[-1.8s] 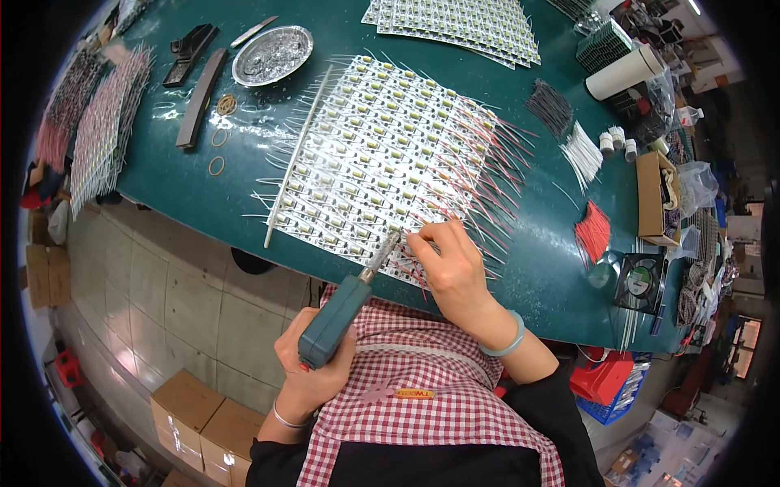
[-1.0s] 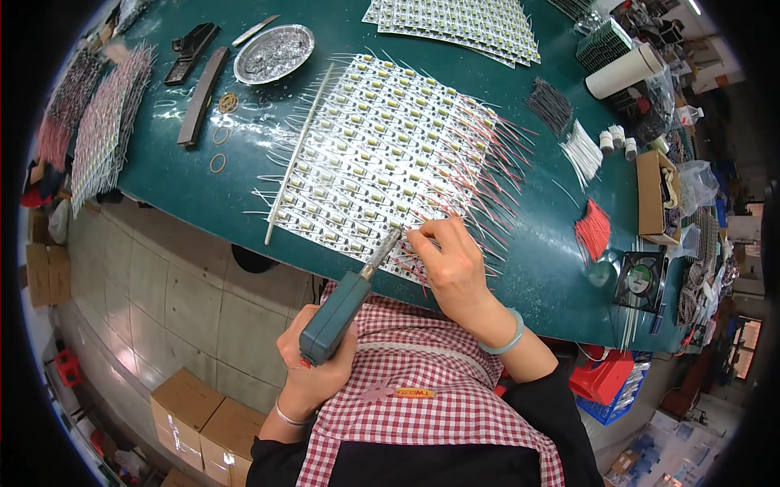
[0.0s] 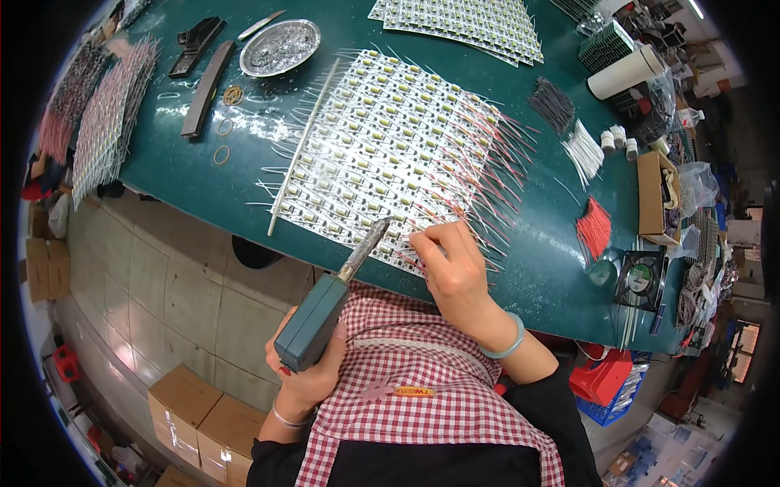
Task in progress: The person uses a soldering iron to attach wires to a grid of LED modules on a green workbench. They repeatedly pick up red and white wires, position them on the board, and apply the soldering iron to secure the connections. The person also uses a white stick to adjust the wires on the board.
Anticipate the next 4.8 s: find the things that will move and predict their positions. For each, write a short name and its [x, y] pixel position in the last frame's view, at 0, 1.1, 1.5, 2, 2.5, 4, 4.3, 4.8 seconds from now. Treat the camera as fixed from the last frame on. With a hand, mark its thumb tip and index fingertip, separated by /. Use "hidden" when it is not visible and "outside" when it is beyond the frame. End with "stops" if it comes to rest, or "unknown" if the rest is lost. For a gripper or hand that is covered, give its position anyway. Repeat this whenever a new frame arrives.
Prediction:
green soldering gun: [322, 307] [330, 315] [325, 318] [324, 325] [331, 324] [282, 273] [283, 257] [284, 240]
left hand: [338, 331]/[329, 319] [339, 336]/[334, 329] [339, 342]/[330, 327] [336, 348]/[329, 333] [337, 346]/[331, 336] [307, 298]/[290, 281] [311, 284]/[293, 266] [313, 269]/[292, 248]
right hand: [426, 256]/[418, 236] [423, 260]/[413, 242] [423, 260]/[414, 243] [416, 272]/[408, 257] [417, 273]/[406, 255] [563, 177]/[564, 174] [564, 140]/[567, 133] [543, 117]/[544, 114]

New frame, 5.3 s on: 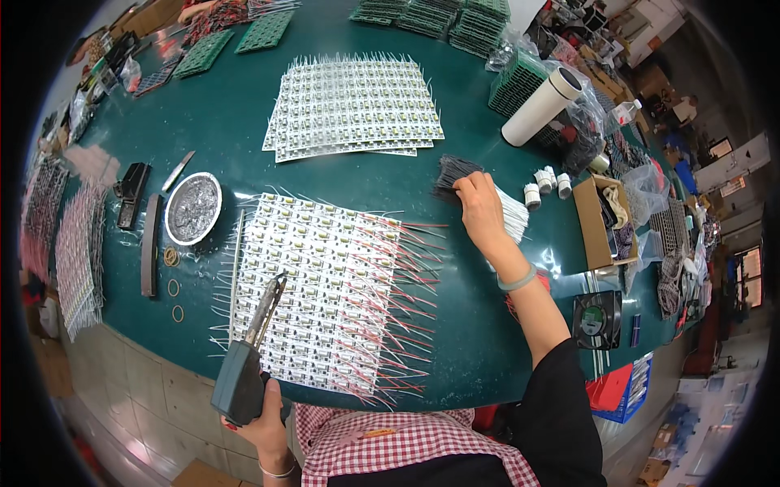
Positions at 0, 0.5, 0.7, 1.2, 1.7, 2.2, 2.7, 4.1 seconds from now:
green soldering gun: [243, 364] [244, 357] [244, 354] [233, 352] [212, 339] [219, 320] [283, 288] [318, 271]
small bunch of black wires: hidden [458, 186] [457, 185] [405, 199] [393, 208] [379, 218] [364, 229] [365, 221]
left hand: [271, 384]/[253, 370] [271, 372]/[254, 362] [269, 369]/[254, 361] [259, 371]/[242, 359] [255, 368]/[237, 351] [254, 342]/[233, 321] [307, 318]/[285, 301] [325, 293]/[315, 287]
right hand: [462, 193]/[457, 188] [468, 195]/[460, 189] [469, 195]/[459, 187] [425, 213]/[423, 211] [407, 217]/[404, 215] [410, 209]/[410, 205] [381, 238]/[367, 227] [380, 239]/[369, 222]

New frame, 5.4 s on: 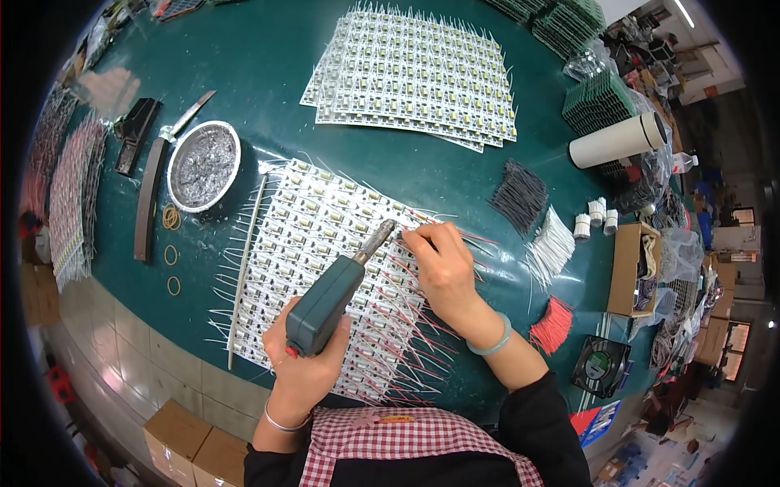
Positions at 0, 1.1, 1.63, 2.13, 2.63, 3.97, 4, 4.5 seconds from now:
green soldering gun: [335, 290] [340, 291] [330, 297] [332, 309] [338, 309] [322, 325] stops
small bunch of black wires: [406, 230] [403, 231] [408, 233] [399, 244] [398, 244] [392, 258] stops
left hand: [342, 320]/[330, 307] [345, 318]/[333, 316] [339, 325]/[326, 313] [337, 335]/[326, 324] [341, 334]/[329, 329] [332, 350]/[320, 338] stops
right hand: [418, 254]/[410, 235] [417, 253]/[408, 235] [419, 254]/[413, 236] [415, 265]/[403, 247] [413, 265]/[404, 247] [408, 277]/[398, 260] stops

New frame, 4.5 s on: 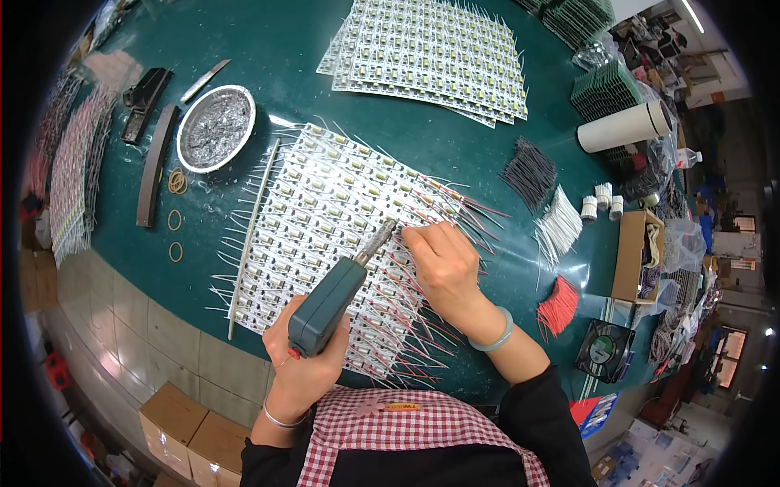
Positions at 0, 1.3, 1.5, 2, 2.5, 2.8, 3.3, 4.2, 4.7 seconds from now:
green soldering gun: [336, 292] [337, 297] [341, 295] [340, 296] [326, 297] [321, 302] [333, 311] stops
small bunch of black wires: [405, 228] [404, 228] [404, 228] [404, 227] [406, 228] [401, 243] stops
left hand: [341, 318]/[334, 306] [341, 320]/[333, 312] [345, 319]/[336, 311] [344, 320]/[334, 313] [340, 325]/[327, 309] [334, 329]/[323, 314] [336, 335]/[328, 327] [344, 342]/[328, 324] [338, 337]/[331, 332]
right hand: [416, 249]/[410, 233] [415, 248]/[410, 233] [416, 250]/[411, 233] [416, 250]/[410, 232] [418, 247]/[412, 231] [416, 262]/[406, 245] stops

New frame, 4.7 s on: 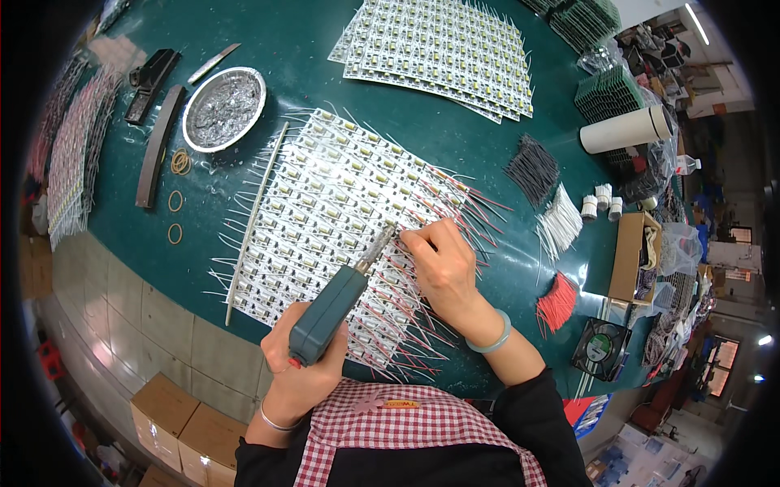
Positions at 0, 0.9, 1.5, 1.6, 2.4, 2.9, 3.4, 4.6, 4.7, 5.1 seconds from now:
green soldering gun: [338, 300] [340, 299] [326, 300] [326, 300] [325, 314] [337, 316] [317, 317] [326, 330] stops
small bunch of black wires: [402, 231] [402, 231] [402, 231] [402, 232] [396, 247] [395, 246] [395, 246] [388, 262] stops
left hand: [340, 325]/[332, 319] [341, 323]/[334, 319] [337, 329]/[326, 317] [336, 327]/[326, 315] [331, 341]/[323, 328] [338, 344]/[325, 327] [328, 344]/[319, 329] [327, 352]/[319, 348] stops
right hand: [418, 250]/[408, 237] [417, 251]/[409, 237] [418, 251]/[409, 237] [417, 251]/[409, 237] [411, 264]/[402, 252] [411, 264]/[400, 250] [410, 264]/[402, 250] [406, 281]/[393, 264] stops

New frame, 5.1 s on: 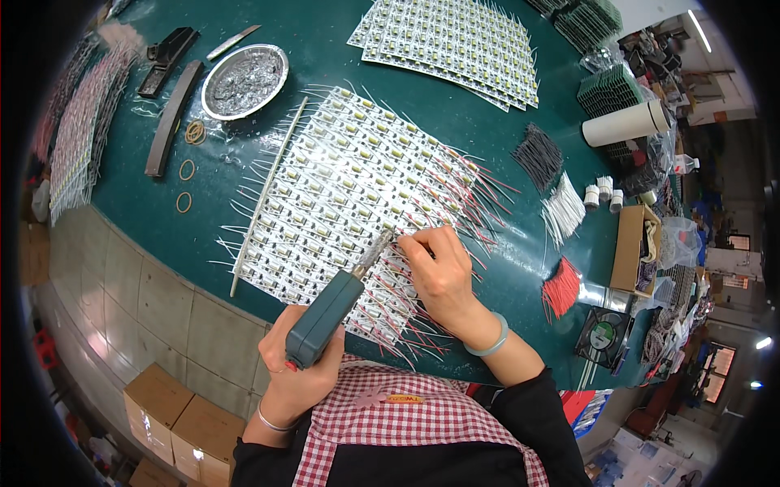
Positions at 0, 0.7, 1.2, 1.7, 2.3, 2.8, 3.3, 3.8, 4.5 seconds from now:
green soldering gun: [334, 304] [337, 303] [331, 307] [335, 305] [163, 230] [323, 306] [335, 309] [329, 309] [319, 323]
left hand: [335, 329]/[328, 324] [338, 327]/[330, 324] [335, 328]/[328, 322] [338, 328]/[331, 324] [199, 255]/[181, 233] [332, 330]/[325, 317] [338, 330]/[328, 324] [334, 328]/[328, 324] [326, 344]/[318, 333]
right hand: [417, 257]/[406, 240] [417, 257]/[406, 240] [416, 257]/[407, 240] [415, 258]/[406, 240] [414, 257]/[406, 241] [411, 261]/[406, 243] [410, 261]/[406, 242] [410, 259]/[406, 242] [407, 271]/[401, 255]

